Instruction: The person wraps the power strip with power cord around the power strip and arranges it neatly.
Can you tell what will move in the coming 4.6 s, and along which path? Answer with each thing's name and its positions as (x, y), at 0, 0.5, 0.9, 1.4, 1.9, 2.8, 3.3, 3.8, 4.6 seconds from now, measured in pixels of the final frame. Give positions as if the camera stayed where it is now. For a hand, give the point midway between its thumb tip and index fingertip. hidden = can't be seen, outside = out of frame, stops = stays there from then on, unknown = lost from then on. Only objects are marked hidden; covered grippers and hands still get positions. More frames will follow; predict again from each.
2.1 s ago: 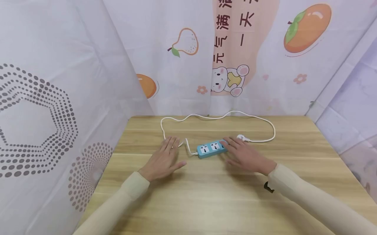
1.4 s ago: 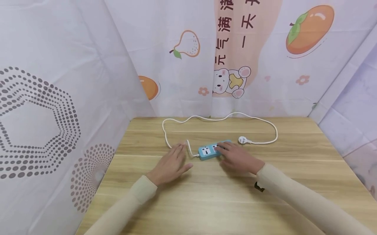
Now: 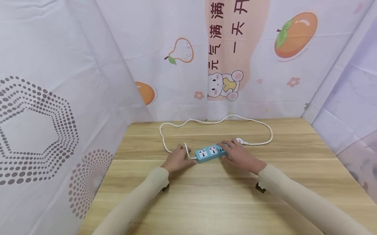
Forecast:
blue power strip with white cord: (211, 152) (211, 153) (211, 154) (206, 154) (196, 152) (186, 156) (189, 162) (190, 161) (188, 154)
left hand: (193, 157) (193, 157) (188, 161) (189, 165) (197, 153) (186, 156) (188, 162) (188, 157) (187, 151)
right hand: (220, 152) (220, 154) (218, 153) (213, 158) (201, 158) (208, 155) (213, 147) (215, 145) (210, 150)

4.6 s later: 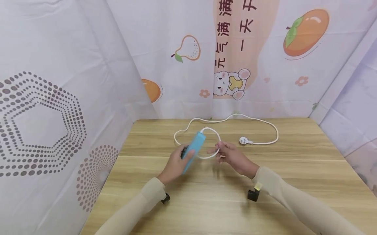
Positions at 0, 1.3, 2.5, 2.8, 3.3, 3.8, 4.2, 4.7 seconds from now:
blue power strip with white cord: (193, 152) (200, 159) (195, 144) (191, 142) (192, 150) (196, 169) stops
left hand: (191, 149) (197, 164) (194, 148) (189, 145) (188, 154) (193, 171) (196, 171) (195, 168)
right hand: (215, 148) (208, 163) (203, 154) (204, 161) (206, 170) (206, 167) (209, 159) (208, 156)

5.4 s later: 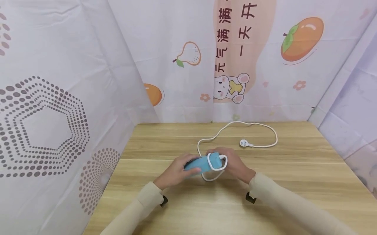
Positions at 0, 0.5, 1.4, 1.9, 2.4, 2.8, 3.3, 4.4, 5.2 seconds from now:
blue power strip with white cord: (203, 164) (205, 164) (198, 151) (189, 146) (191, 151) (193, 152) (196, 168) (203, 171) (198, 161)
left hand: (200, 165) (198, 169) (192, 156) (181, 153) (184, 158) (185, 160) (189, 173) (197, 176) (194, 166)
right hand: (208, 159) (212, 156) (212, 155) (207, 158) (208, 162) (208, 164) (206, 170) (206, 166) (203, 155)

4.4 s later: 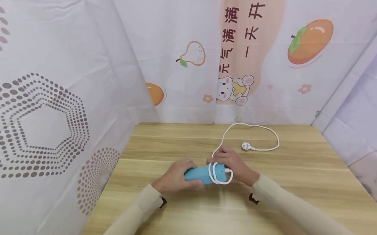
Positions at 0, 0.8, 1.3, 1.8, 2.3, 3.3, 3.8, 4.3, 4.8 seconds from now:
blue power strip with white cord: (204, 174) (200, 164) (198, 157) (188, 146) (186, 148) (187, 151) (192, 163) (197, 174) (197, 174)
left hand: (199, 179) (195, 170) (194, 164) (184, 153) (182, 154) (180, 158) (184, 170) (191, 178) (192, 179)
right hand: (207, 169) (205, 158) (213, 156) (207, 162) (205, 162) (209, 165) (207, 168) (207, 170) (206, 166)

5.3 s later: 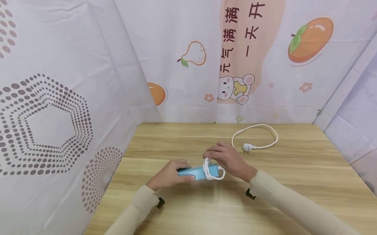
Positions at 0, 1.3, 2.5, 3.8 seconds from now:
blue power strip with white cord: (198, 173) (198, 160) (190, 153) (194, 171)
left hand: (194, 178) (193, 163) (185, 161) (188, 176)
right hand: (205, 159) (209, 159) (208, 167) (207, 173)

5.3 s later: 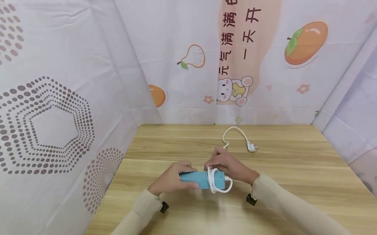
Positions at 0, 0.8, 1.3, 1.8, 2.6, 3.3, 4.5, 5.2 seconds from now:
blue power strip with white cord: (203, 180) (199, 163) (193, 152) (188, 149) (189, 153) (194, 163) (203, 182) (204, 174)
left hand: (198, 184) (195, 166) (189, 156) (184, 153) (183, 159) (187, 170) (197, 187) (199, 178)
right hand: (206, 171) (212, 160) (206, 164) (205, 166) (207, 168) (210, 168) (208, 170) (207, 172)

